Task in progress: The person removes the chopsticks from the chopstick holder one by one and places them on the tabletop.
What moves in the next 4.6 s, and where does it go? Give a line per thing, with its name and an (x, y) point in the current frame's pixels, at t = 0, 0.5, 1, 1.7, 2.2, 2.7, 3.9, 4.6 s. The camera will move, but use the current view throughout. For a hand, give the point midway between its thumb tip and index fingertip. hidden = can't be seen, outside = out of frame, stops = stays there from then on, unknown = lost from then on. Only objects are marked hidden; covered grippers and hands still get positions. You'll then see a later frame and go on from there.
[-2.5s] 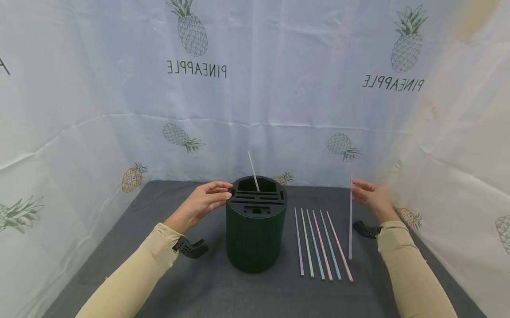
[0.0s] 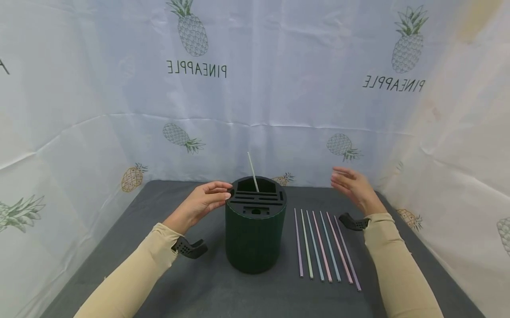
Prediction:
pale green chopstick: (253, 172) (253, 172) (253, 172) (255, 173) (303, 141) (356, 175) (358, 248) (356, 253)
right hand: (335, 172) (283, 138) (252, 161) (252, 169) (315, 115) (367, 147) (352, 224) (349, 230)

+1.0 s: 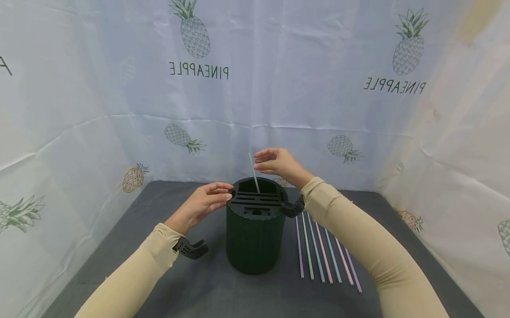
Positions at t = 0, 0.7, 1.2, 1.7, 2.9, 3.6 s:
pale green chopstick: (254, 173) (256, 174) (304, 143) (357, 176) (359, 249) (357, 254)
right hand: (253, 162) (253, 169) (316, 116) (368, 148) (353, 225) (349, 231)

